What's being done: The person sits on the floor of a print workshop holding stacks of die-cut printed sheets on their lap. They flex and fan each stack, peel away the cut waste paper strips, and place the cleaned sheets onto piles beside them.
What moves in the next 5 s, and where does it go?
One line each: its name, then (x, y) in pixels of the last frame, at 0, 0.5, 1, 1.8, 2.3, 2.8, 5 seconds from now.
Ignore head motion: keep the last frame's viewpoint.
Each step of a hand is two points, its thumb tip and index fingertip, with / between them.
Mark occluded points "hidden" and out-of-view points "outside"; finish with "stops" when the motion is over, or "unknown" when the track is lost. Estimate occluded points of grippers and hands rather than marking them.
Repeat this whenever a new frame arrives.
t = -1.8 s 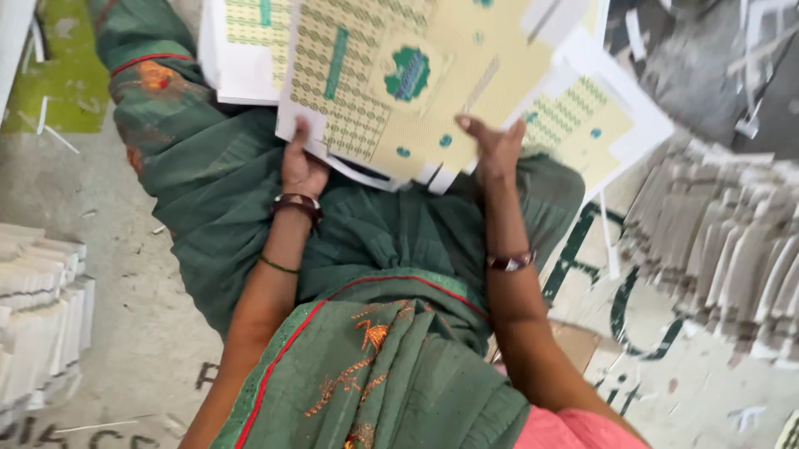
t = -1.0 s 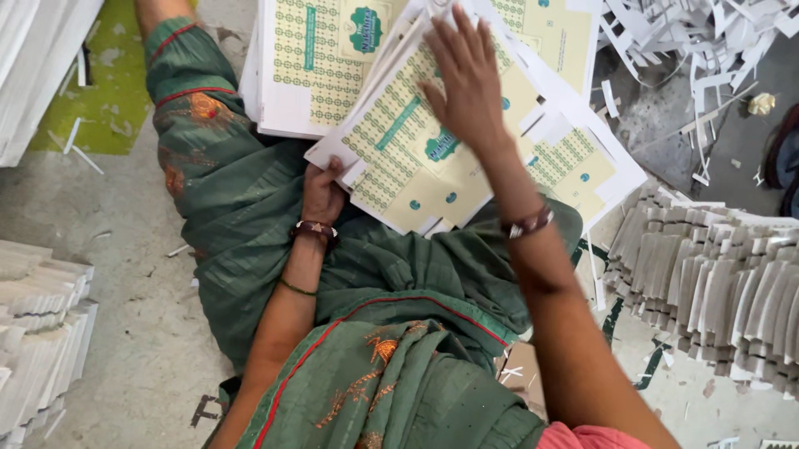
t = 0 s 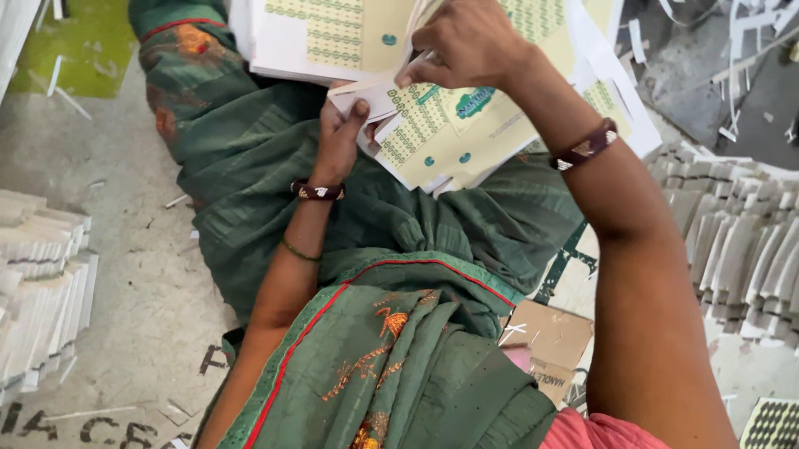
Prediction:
die-cut yellow-green printed sheet bundle: (472, 110) (473, 109) (478, 117) (525, 110) (525, 124) (518, 160) outside
die-cut yellow-green printed sheet bundle: hidden hidden hidden (515, 29) (518, 64) (469, 92) (450, 63)
bunch of white waste paper strips: hidden hidden hidden (445, 46) (476, 66) (355, 90) (355, 90)
left hand: (364, 99)/(365, 90) (364, 101)/(374, 97) (335, 94)/(353, 102) (395, 123)/(373, 86) (415, 132)/(403, 138) (358, 132)/(312, 80) (332, 51)/(324, 44)
right hand: (410, 78)/(430, 52) (408, 27)/(433, 44) (388, 43)/(430, 66) (430, 114)/(465, 103) (442, 162)/(478, 138) (496, 177)/(544, 161) outside

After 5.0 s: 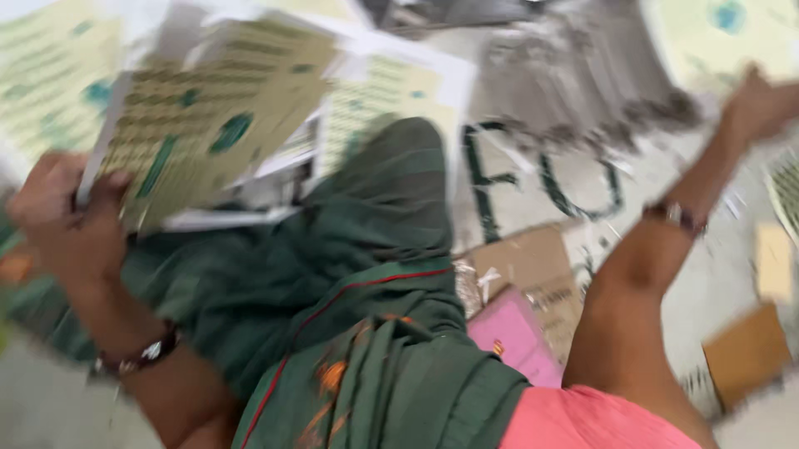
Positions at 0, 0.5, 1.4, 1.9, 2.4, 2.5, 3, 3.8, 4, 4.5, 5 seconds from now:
die-cut yellow-green printed sheet bundle: (724, 31) (711, 39) (688, 52) hidden hidden hidden hidden hidden hidden hidden hidden
die-cut yellow-green printed sheet bundle: (218, 122) (279, 125) (746, 28) (731, 50) (725, 16) (678, 33) stops
thick stack of die-cut printed sheets: (381, 106) (381, 106) (388, 101) (401, 102) (397, 89) (370, 88) (257, 165) (264, 196) (259, 201) (244, 176) (242, 190)
bunch of white waste paper strips: (237, 215) (207, 209) (160, 200) (248, 36) (199, 62) (143, 100) (91, 190) (144, 201) (148, 206) (164, 142) (96, 206)
left hand: (117, 184)/(106, 184) (95, 245)/(114, 213) (338, 136)/(320, 110) (343, 134)/(333, 126) (336, 122)/(327, 112) (306, 118)/(300, 110) (217, 196)/(195, 177) (210, 213)/(188, 191) (209, 222)/(185, 196) (220, 181)/(186, 156) (258, 185)/(210, 157)
right hand: (757, 60)/outside (395, 149)/(397, 140) (767, 108)/(782, 115) (747, 66)/(767, 74) (692, 60)/(741, 46) (558, 56)/(568, 44) (372, 76)/(369, 82) (370, 113)/(351, 128) (375, 143)/(347, 139) (299, 102)/(294, 29) (147, 207)/(150, 167)

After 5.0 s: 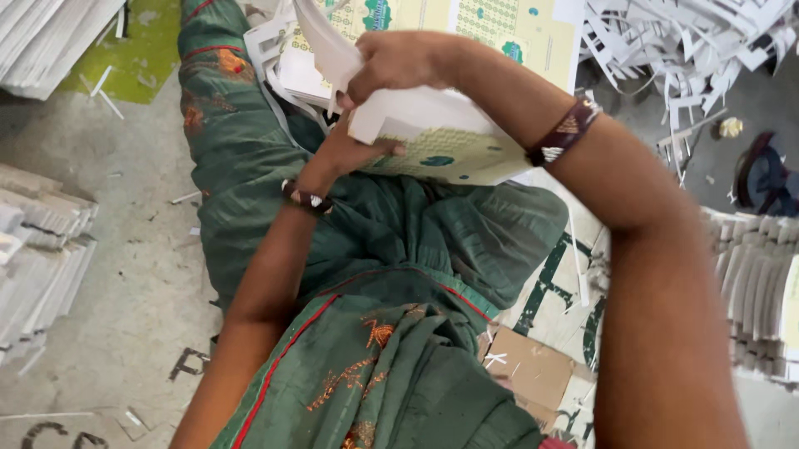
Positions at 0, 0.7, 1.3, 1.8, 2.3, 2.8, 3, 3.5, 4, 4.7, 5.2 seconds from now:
thick stack of die-cut printed sheets: (437, 147) (423, 150) (433, 160) (410, 162) (433, 159) (336, 118) (299, 116) (292, 124) (272, 170) (256, 156) (252, 179)
bunch of white waste paper strips: (356, 75) (541, 81) (425, 79) (449, 80) (536, 116) (508, 133) (498, 96) (438, 49) (459, 76) (461, 70) (430, 113)
left hand: (399, 152)/(384, 105) (359, 156)/(358, 142) (360, 155)/(370, 110) (466, 171)/(454, 139) (458, 168)/(444, 144) (282, 61)/(268, 40) (224, 68)/(203, 53) (189, 108)/(174, 97) (140, 176)/(108, 156) (376, 155)/(368, 151) (386, 197)/(366, 193)
right hand: (351, 102)/(368, 79) (652, 74)/(582, 48) (527, 190)/(542, 135) (494, 190)/(508, 151) (579, 145)/(575, 139) (555, 112)/(537, 116) (583, 142)/(567, 140) (438, 108)/(466, 67) (451, 161)/(438, 140) (408, 151)/(426, 146) (398, 167)/(410, 171)

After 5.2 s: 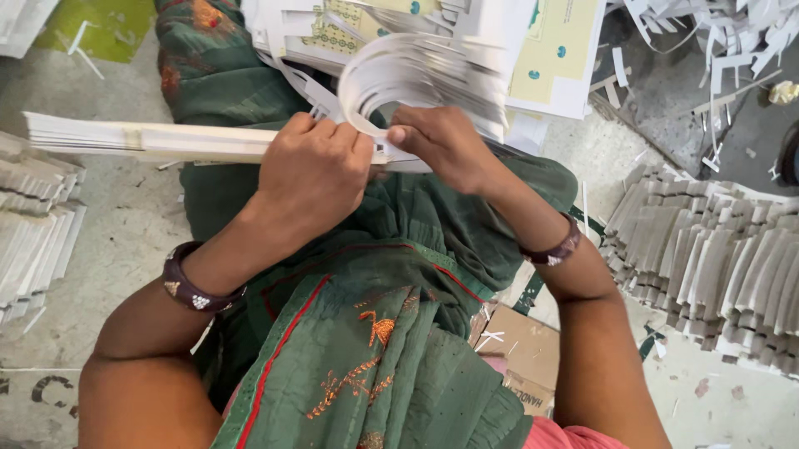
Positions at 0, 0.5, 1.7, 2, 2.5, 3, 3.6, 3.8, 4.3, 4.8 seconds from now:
thick stack of die-cut printed sheets: (225, 143) (205, 173) (145, 162) (104, 199) (111, 206) (96, 209) (195, 231) (168, 219) (258, 206) (312, 210)
bunch of white waste paper strips: (424, 69) (392, 77) (374, 86) (356, 99) (343, 109) (334, 125) (405, 124) (396, 79) (506, 120) (508, 105)
left hand: (375, 165)/(352, 161) (356, 199)/(347, 201) (307, 166)/(252, 162) (288, 226)/(229, 214) (293, 219)/(262, 196) (236, 227)/(212, 193) (284, 286)/(293, 260) (282, 239)/(296, 202) (373, 265)/(396, 249) (354, 206)/(356, 202)
right hand: (386, 131)/(403, 136) (379, 168)/(404, 178) (400, 138)/(374, 102) (365, 149)/(321, 147) (334, 160)/(303, 134) (286, 196)/(246, 156) (290, 244)/(308, 217) (309, 196)/(331, 179) (414, 257)/(412, 203) (402, 164)/(392, 176)

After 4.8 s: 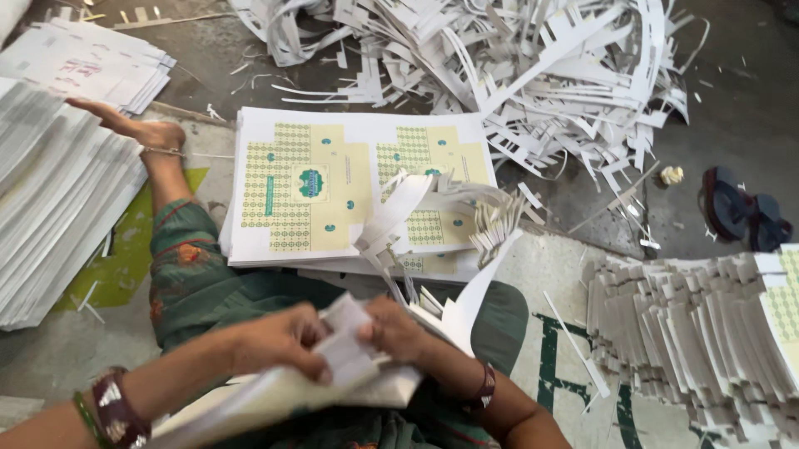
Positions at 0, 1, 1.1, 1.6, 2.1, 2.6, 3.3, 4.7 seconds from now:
thick stack of die-cut printed sheets: (287, 393) (312, 290) (328, 303) (314, 321) (319, 328) (315, 323) (320, 309) (296, 325)
bunch of white waste paper strips: (437, 256) (437, 210) (436, 214) (427, 225) (442, 233) (443, 240) (446, 227) (550, 351)
left hand: (323, 378)/(326, 374) (341, 279)/(338, 256) (351, 286)/(351, 262) (339, 323)/(324, 304) (350, 308)/(355, 288) (334, 319)/(348, 290) (318, 307)/(349, 281) (236, 276)/(232, 264)
right hand: (361, 327)/(361, 339) (380, 248)/(372, 237) (386, 252)/(371, 249) (363, 261)/(350, 292) (372, 254)/(355, 295) (365, 268)/(353, 285) (433, 207)/(412, 223) (631, 366)/(617, 388)

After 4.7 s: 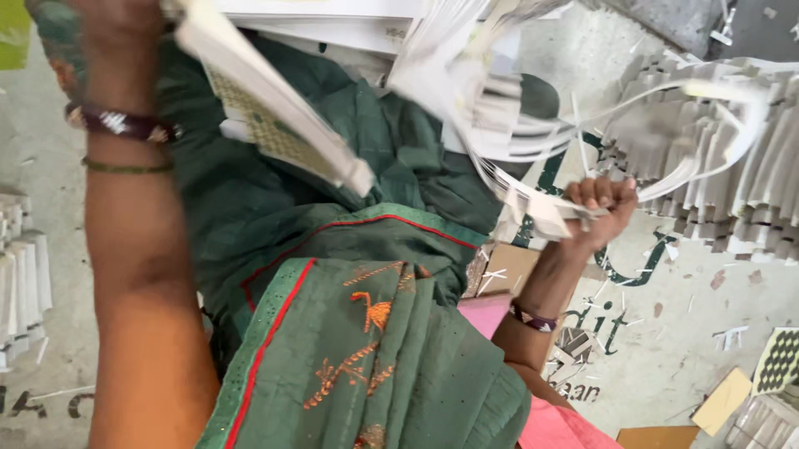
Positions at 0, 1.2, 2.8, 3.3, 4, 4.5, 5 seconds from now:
thick stack of die-cut printed sheets: (275, 106) (338, 89) (349, 82) (349, 101) outside outside hidden
bunch of white waste paper strips: (562, 156) (527, 22) outside hidden hidden hidden hidden
left hand: (173, 21)/(163, 1) outside (397, 54)/(400, 33) (463, 137)/(487, 109) (306, 97)/(307, 79) (277, 63)/(279, 59) outside
right hand: (643, 177)/(620, 196) (484, 21)/outside outside (381, 75)/(397, 55) outside outside (782, 75)/outside

